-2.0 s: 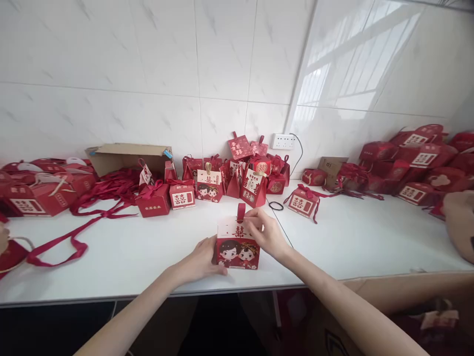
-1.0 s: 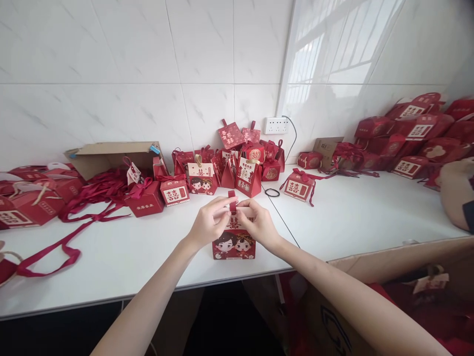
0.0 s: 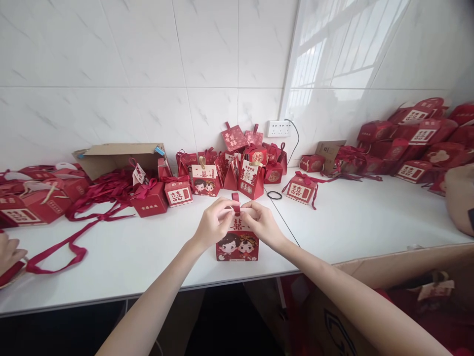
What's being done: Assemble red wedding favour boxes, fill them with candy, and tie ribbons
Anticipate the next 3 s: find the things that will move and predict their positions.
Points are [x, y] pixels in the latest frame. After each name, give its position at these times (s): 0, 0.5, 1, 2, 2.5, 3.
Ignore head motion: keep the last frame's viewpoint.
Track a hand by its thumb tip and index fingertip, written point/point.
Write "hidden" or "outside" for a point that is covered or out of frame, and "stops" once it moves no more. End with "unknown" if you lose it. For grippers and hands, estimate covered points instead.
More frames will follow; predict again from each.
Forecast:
red favour box with cartoon couple and loop handle: [237, 238] [239, 240] [237, 244] [238, 240] [265, 233] [279, 243]
left hand: [234, 213]/[240, 208] [235, 214]/[240, 207] [234, 216]/[240, 209] [236, 235]/[231, 219] [257, 264]/[236, 214] [270, 282]/[241, 224]
right hand: [241, 214]/[240, 215] [241, 213]/[240, 216] [240, 214]/[243, 220] [242, 217]/[243, 216] [303, 223]/[303, 224] [298, 234]/[295, 227]

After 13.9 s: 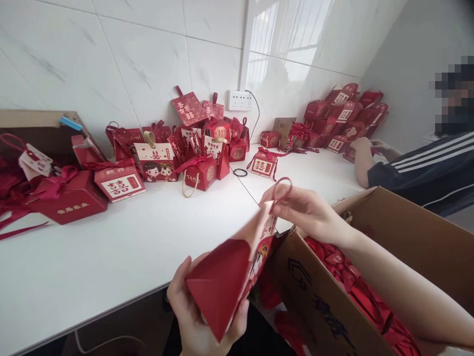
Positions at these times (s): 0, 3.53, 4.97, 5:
red favour box with cartoon couple and loop handle: [233, 272] [208, 244] [283, 248] [288, 245]
left hand: [242, 291]/[193, 258] [214, 285]/[200, 250] [272, 287]/[246, 246] [273, 282]/[244, 241]

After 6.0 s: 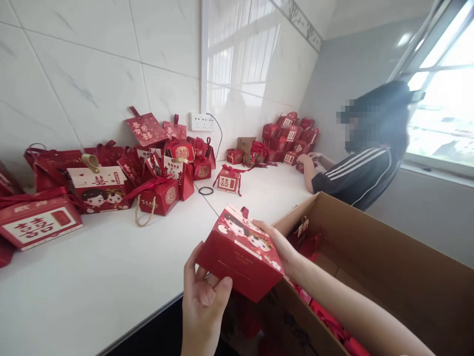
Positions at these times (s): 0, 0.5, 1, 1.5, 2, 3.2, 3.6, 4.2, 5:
red favour box with cartoon couple and loop handle: [241, 253] [239, 249] [236, 259] [254, 275] [255, 260] hidden [333, 260] [337, 259] [340, 258]
left hand: [229, 267]/[203, 241] [225, 285]/[202, 244] [228, 291]/[212, 256] [254, 319]/[226, 271] [232, 262]/[233, 255] [294, 295]/[299, 280] stops

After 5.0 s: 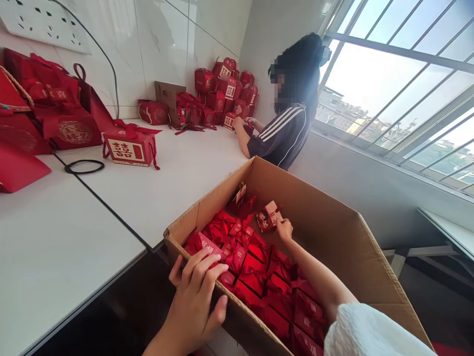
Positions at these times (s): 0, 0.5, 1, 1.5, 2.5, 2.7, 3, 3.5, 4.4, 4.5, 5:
red favour box with ribbon bow and rope handle: outside outside outside outside [17, 264] [15, 250] [13, 255] [12, 253] [14, 256] [34, 255] [23, 256]

